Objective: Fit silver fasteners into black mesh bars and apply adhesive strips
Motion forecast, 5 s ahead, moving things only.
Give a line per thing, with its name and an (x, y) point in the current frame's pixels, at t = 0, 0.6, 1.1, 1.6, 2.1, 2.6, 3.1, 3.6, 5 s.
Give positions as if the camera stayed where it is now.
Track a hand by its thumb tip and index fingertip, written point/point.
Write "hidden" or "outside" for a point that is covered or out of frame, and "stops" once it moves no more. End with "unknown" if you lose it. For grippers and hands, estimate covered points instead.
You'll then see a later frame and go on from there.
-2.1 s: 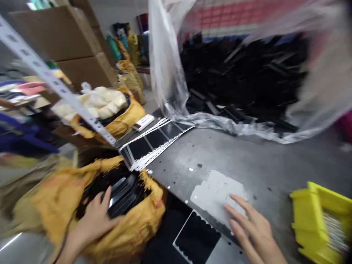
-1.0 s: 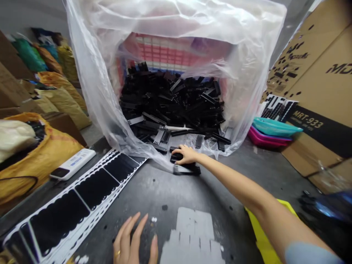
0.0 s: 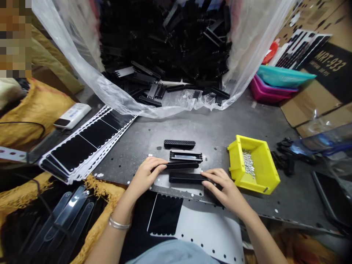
black mesh bar: (181, 166) (184, 173) (184, 172) (182, 174) (182, 174) (184, 172) (183, 171) (183, 172) (181, 175)
black mesh bar: (186, 157) (183, 155) (184, 166) (181, 167) (181, 167) (183, 166) (183, 164) (183, 166) (181, 168)
black mesh bar: (179, 144) (179, 144) (176, 143) (176, 152) (180, 161) (182, 160) (182, 158) (182, 159) (181, 161)
black mesh bar: (150, 102) (150, 102) (150, 102) (150, 102) (154, 97) (182, 155) stops
left hand: (165, 166)/(168, 165) (178, 184)/(179, 170) (178, 187)/(178, 162) (167, 153)/(171, 150) (162, 166)/(171, 159) (182, 172)/(177, 149) (175, 178)/(178, 153) (176, 180)/(179, 152) (165, 160)/(168, 159)
right hand: (205, 183)/(199, 174) (200, 161)/(194, 156) (185, 144)/(181, 143) (172, 129)/(175, 132) (158, 102)/(159, 98) (196, 154)/(188, 146) (253, 151)/(242, 144) (237, 150)/(231, 152) (198, 163)/(191, 159)

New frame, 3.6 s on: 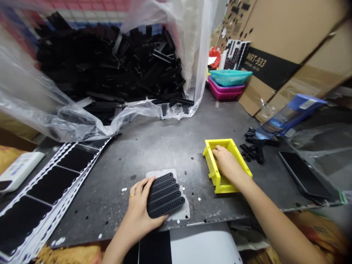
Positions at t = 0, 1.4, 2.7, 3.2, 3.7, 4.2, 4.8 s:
black mesh bar: (165, 199) (161, 205) stops
black mesh bar: (164, 191) (159, 197) stops
left hand: (161, 211)/(155, 178) (140, 194)/(143, 192) (138, 202)/(143, 192) (141, 198)/(144, 194) (141, 198)/(143, 195) (171, 216)/(157, 175) (173, 216)/(156, 176)
right hand: (214, 155)/(210, 158) (174, 187)/(166, 185) (175, 183)/(172, 178) (176, 185)/(174, 179) (174, 186)/(177, 185) (171, 187)/(173, 179) (171, 192)/(171, 190)

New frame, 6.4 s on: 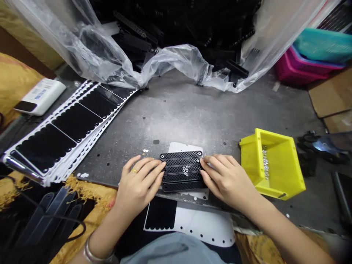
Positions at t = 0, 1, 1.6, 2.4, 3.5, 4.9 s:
left hand: (160, 172)/(167, 165) (170, 174)/(176, 169) (163, 173)/(168, 172) (183, 185)/(182, 156) (180, 173)/(187, 172) (163, 183)/(168, 182)
right hand: (203, 170)/(200, 162) (204, 170)/(201, 161) (198, 170)/(200, 159) (200, 166)/(195, 161) (194, 170)/(191, 168) (202, 181)/(196, 175)

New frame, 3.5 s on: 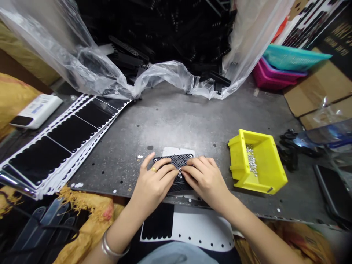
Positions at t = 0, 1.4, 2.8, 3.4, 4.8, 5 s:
left hand: (174, 175)/(179, 174) (157, 187)/(162, 185) (181, 185)/(176, 155) (147, 218)/(143, 220) (158, 198)/(162, 195) (157, 196)/(162, 192)
right hand: (187, 172)/(184, 170) (195, 182)/(189, 177) (199, 188)/(194, 180) (186, 181)/(186, 179) (206, 194)/(201, 188) (198, 183)/(195, 181)

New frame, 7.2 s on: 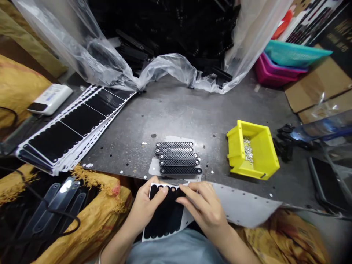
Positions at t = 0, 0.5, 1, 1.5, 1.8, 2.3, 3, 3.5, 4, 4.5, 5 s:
white backing sheet with black strips: (203, 209) (191, 199) (189, 202) (193, 201) (193, 202) (213, 199) (191, 201) stops
black adhesive strip: (174, 210) (174, 170) (171, 171) (177, 170) (177, 170) (181, 171) stops
black adhesive strip: hidden hidden hidden hidden hidden (161, 206) (187, 223) (166, 163) (167, 161) (168, 162) (174, 162)
left hand: (168, 185)/(157, 196) (159, 181)/(161, 184) (158, 170)/(162, 171) (159, 170)/(161, 173) (159, 170)/(159, 172) (158, 174)/(154, 169) (154, 172)/(151, 168) (158, 163)/(161, 163) (160, 162)/(161, 165) (160, 161)/(161, 164) (161, 163)/(160, 167)
right hand: (184, 199)/(179, 188) (192, 175)/(184, 163) (169, 174)/(166, 173) (197, 173)/(192, 169) (197, 172)/(191, 167) (165, 205)/(161, 201) (202, 194)/(200, 191) (168, 166)/(164, 164) (169, 164)/(163, 163) (170, 164)/(166, 164) (179, 167)/(175, 160)

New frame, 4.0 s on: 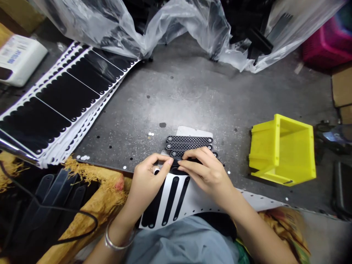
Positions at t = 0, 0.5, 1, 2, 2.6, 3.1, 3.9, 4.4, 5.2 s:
white backing sheet with black strips: (201, 198) (199, 198) (201, 199) (217, 198) (211, 193) (207, 190) (187, 197) stops
black adhesive strip: (180, 162) (181, 163) (189, 163) (195, 164) (195, 164) (195, 164) (198, 162) (189, 165) (189, 165)
black adhesive strip: hidden hidden hidden (156, 214) (155, 216) (156, 223) (238, 180) (179, 157) (190, 155)
left hand: (170, 161)/(171, 163) (170, 159)/(170, 162) (172, 161)/(170, 165) (158, 192)/(150, 173) (153, 194)/(149, 178) (146, 193)/(142, 179) (196, 173)/(196, 135) (165, 157)/(167, 158) (169, 154)/(165, 161)
right hand: (183, 167)/(176, 164) (185, 167)/(179, 166) (196, 171)/(190, 162) (169, 199)/(161, 185) (161, 204)/(154, 193) (168, 263)/(166, 240) (241, 186)/(240, 183) (187, 162)/(178, 159) (214, 154)/(209, 153)

